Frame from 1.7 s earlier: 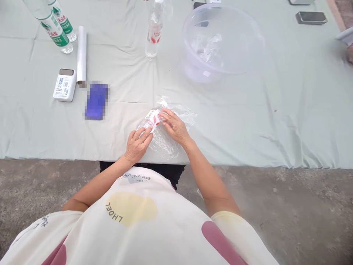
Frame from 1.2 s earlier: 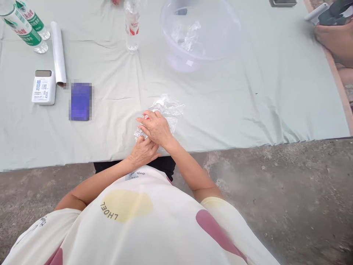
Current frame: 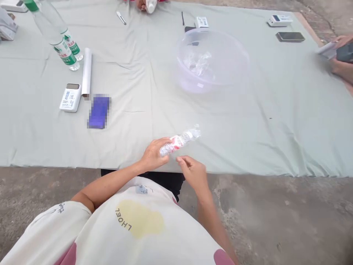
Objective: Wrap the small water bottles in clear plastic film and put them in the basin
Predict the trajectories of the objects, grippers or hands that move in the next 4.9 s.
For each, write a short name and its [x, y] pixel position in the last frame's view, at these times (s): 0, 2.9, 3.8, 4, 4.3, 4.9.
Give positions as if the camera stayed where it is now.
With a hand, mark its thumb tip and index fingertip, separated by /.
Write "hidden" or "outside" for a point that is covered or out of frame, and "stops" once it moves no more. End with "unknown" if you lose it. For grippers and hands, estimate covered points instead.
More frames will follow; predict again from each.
small water bottle with red label: [175, 143] [155, 60] stops
clear plastic film sheet: [182, 139] [156, 54] stops
clear plastic film sheet: [200, 64] [200, 64] [200, 64] [198, 65] [205, 45] [165, 66]
left hand: [164, 155]/[172, 142] [195, 198]/[193, 184] [106, 192]/[106, 189] [112, 194]/[117, 189] [121, 153]/[125, 153] [175, 97]/[170, 94]
right hand: [180, 157]/[177, 159] [201, 85]/[199, 78] [200, 72]/[197, 70] [198, 67]/[198, 69] [225, 32]/[217, 40] [183, 64]/[177, 58]

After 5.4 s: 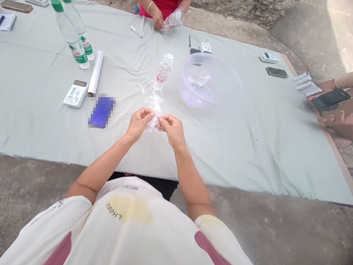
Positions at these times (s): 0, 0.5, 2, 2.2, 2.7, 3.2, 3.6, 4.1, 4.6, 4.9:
clear plastic film sheet: [153, 110] [147, 132] [158, 136] [157, 140] [160, 137] [155, 139] [160, 141] [164, 142] [164, 124] [162, 126]
left hand: [156, 114]/[152, 116] [123, 115]/[121, 112] [146, 153]/[149, 126] [151, 153]/[153, 126] [141, 112]/[139, 104] [164, 86]/[156, 76] [168, 73]/[163, 68] [161, 85]/[158, 74] [152, 99]/[149, 87] [148, 100]/[146, 90]
right hand: [159, 117]/[159, 119] [167, 131]/[166, 133] [155, 136]/[151, 135] [151, 140]/[153, 131] [158, 134]/[164, 128] [154, 131]/[158, 125] [155, 131]/[158, 126] [152, 134]/[158, 121] [144, 121]/[154, 111] [143, 124]/[152, 114]

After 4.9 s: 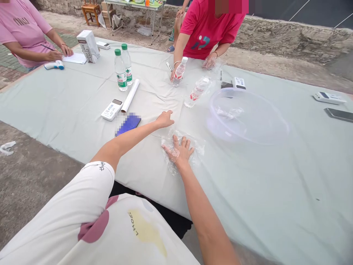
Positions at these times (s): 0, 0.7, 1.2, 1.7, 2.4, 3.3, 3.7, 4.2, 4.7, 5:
small water bottle with red label: [180, 71] [173, 74] [175, 93] [170, 106] [163, 127] stops
clear plastic film sheet: [183, 151] [182, 152] [183, 152] [181, 153] [177, 160] [174, 158] [170, 159] [175, 161] [172, 169] [172, 167]
left hand: [172, 123]/[172, 113] [178, 78]/[170, 62] [182, 89]/[180, 85] unknown
right hand: [163, 144]/[174, 137] [166, 145]/[175, 137] [166, 144]/[175, 137] [162, 148]/[174, 138] [162, 156]/[169, 143] [166, 165]/[173, 147] [180, 163]/[187, 149] [189, 140]/[190, 136] [168, 138]/[167, 138] [169, 136]/[167, 126]

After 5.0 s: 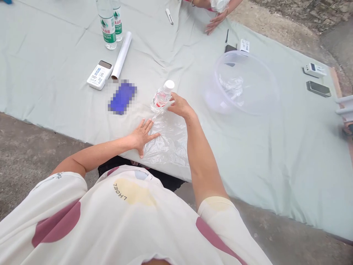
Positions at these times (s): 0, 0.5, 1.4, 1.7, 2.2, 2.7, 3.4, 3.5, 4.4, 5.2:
small water bottle with red label: [163, 96] [188, 84] [160, 133] [160, 134] [155, 133] [155, 133] [159, 132] [160, 133] [174, 134] [184, 136]
clear plastic film sheet: [168, 138] [164, 138] [173, 136] [175, 136] [172, 136] [174, 137] [171, 141] [172, 141] [183, 131] [189, 131]
left hand: [142, 156]/[159, 134] [141, 157]/[159, 131] [145, 156]/[154, 128] [144, 156]/[153, 128] [144, 140]/[142, 138] [143, 149]/[139, 152] [153, 152]/[153, 155] [157, 155]/[158, 156] [169, 189]/[177, 189] [171, 150]/[171, 147]
right hand: [166, 107]/[164, 96] [182, 87]/[178, 82] [160, 127]/[158, 127] [162, 128]/[159, 134] [169, 135]/[168, 132] [159, 110]/[154, 107] [168, 113]/[162, 112] [171, 114]/[165, 113] [171, 134]/[179, 124] [181, 146]/[190, 135]

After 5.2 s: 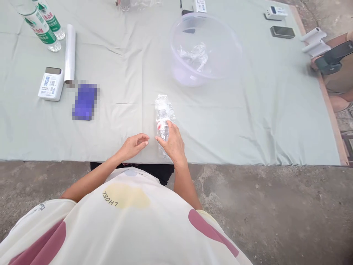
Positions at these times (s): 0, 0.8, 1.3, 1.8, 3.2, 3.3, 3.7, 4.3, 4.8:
small water bottle with red label: [163, 124] [153, 130] [146, 129] [148, 121] [151, 46] stops
clear plastic film sheet: [164, 118] [158, 123] [147, 129] [146, 121] [153, 40] stops
clear plastic film sheet: [194, 56] [194, 56] [194, 56] [194, 56] [194, 56] [192, 59] [166, 81] [143, 117] [144, 122]
left hand: [149, 143]/[150, 140] [149, 144]/[147, 131] [130, 127]/[128, 120] [137, 117]/[153, 120] [146, 123]/[151, 119] [146, 123]/[151, 119] [139, 118]/[153, 122] [143, 124]/[144, 116] [121, 121]/[123, 114]
right hand: [159, 135]/[166, 121] [168, 122]/[162, 120] [162, 127]/[161, 127] [138, 111]/[142, 114] [188, 63]/[197, 59] [193, 57]/[200, 58] [170, 102]/[162, 104] [153, 126]/[145, 122] [161, 117]/[162, 116]

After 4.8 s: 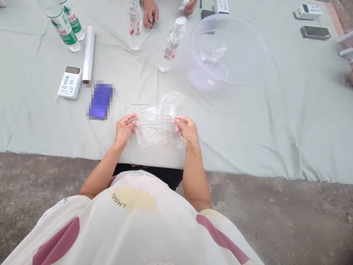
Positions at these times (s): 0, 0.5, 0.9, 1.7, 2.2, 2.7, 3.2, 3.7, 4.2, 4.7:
clear plastic film sheet: [158, 124] [172, 128] [164, 136] [168, 133] [170, 131] [169, 126] [163, 125] [168, 123] [192, 114] [199, 93]
left hand: [134, 122]/[136, 115] [146, 137]/[150, 127] [141, 135]/[142, 127] unknown
right hand: [176, 120]/[176, 119] [224, 132]/[223, 130] [156, 135]/[150, 129] [206, 133]/[204, 128] [188, 111]/[189, 113] [213, 107]/[214, 106] [172, 124]/[167, 120] [161, 122]/[157, 115] [186, 102]/[194, 95] [188, 91]/[187, 85]

